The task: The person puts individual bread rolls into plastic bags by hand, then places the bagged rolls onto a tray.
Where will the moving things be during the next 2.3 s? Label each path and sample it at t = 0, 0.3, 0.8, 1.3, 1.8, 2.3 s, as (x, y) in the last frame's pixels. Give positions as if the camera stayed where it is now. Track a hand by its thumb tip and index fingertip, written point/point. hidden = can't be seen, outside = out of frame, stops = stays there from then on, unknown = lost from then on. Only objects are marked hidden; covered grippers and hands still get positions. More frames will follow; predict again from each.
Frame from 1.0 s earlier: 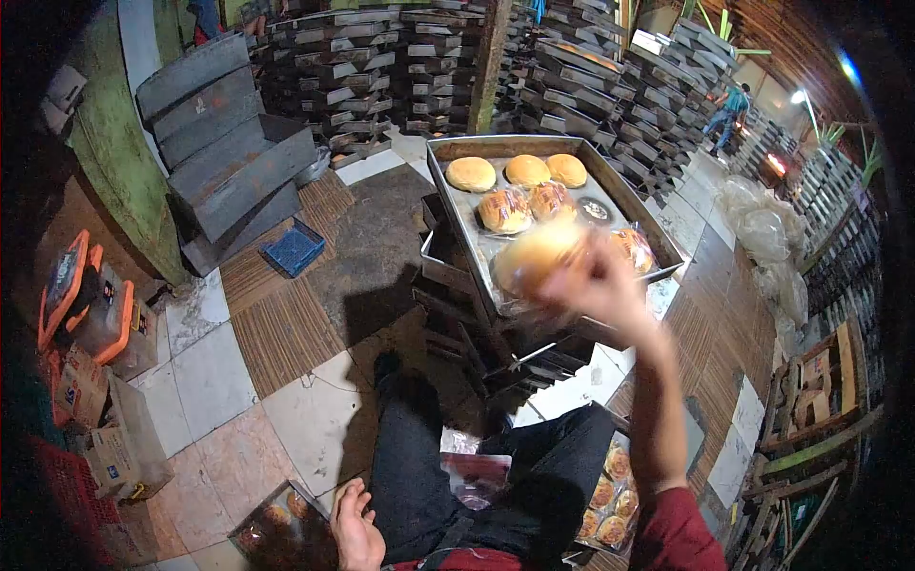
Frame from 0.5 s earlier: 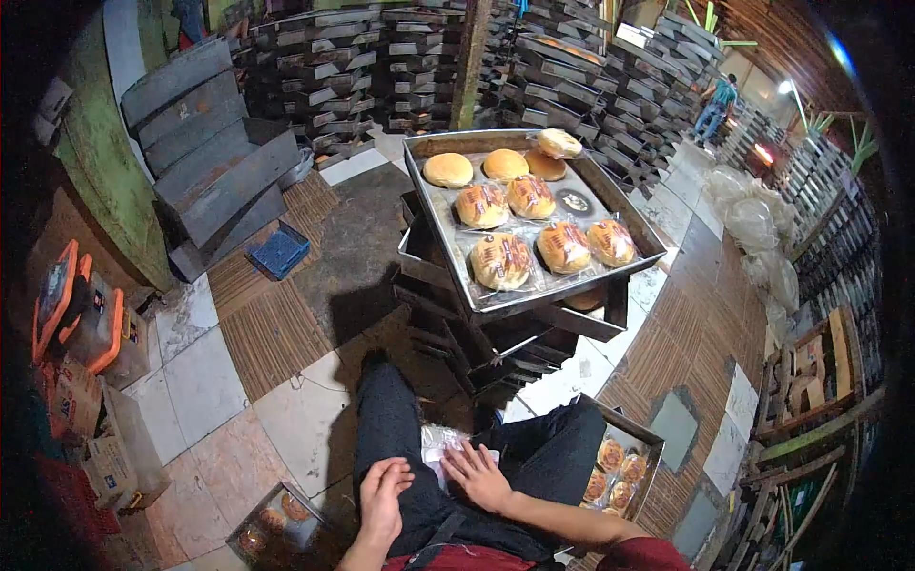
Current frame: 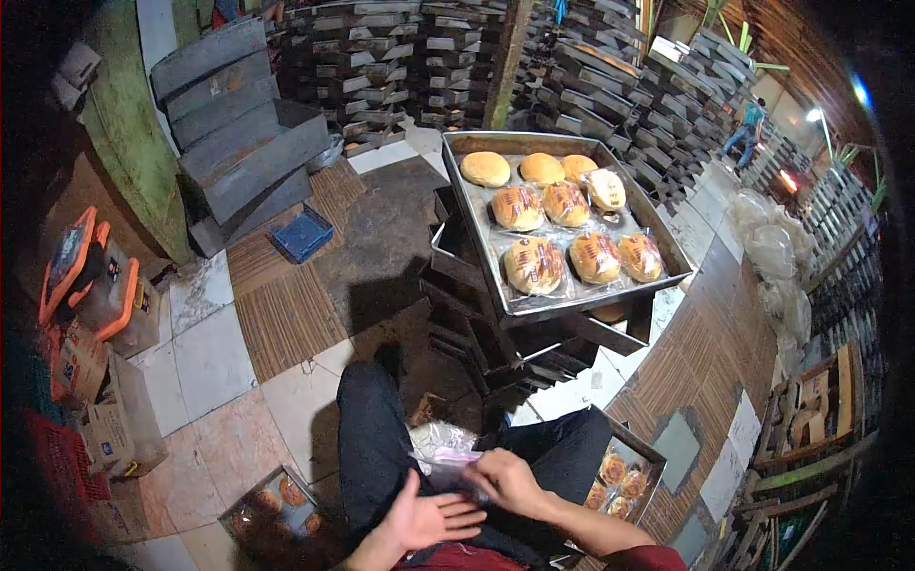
bagged bread roll: (606, 190) (606, 190) (595, 192) (643, 204) (611, 209) (629, 207)
clear printed plastic bag: (456, 473) (455, 470) (394, 301) (399, 299) (389, 303) (362, 300)
left hand: (408, 466)/(465, 488) (405, 455)/(430, 454) (370, 342)/(401, 357) (373, 340)/(400, 350) (362, 342)/(389, 355) (340, 343)/(368, 353)
right hand: (474, 485)/(473, 481) (523, 479)/(516, 469) (571, 153)/(588, 137) (655, 192)/(651, 187) (613, 186)/(625, 196) (605, 180)/(618, 167)

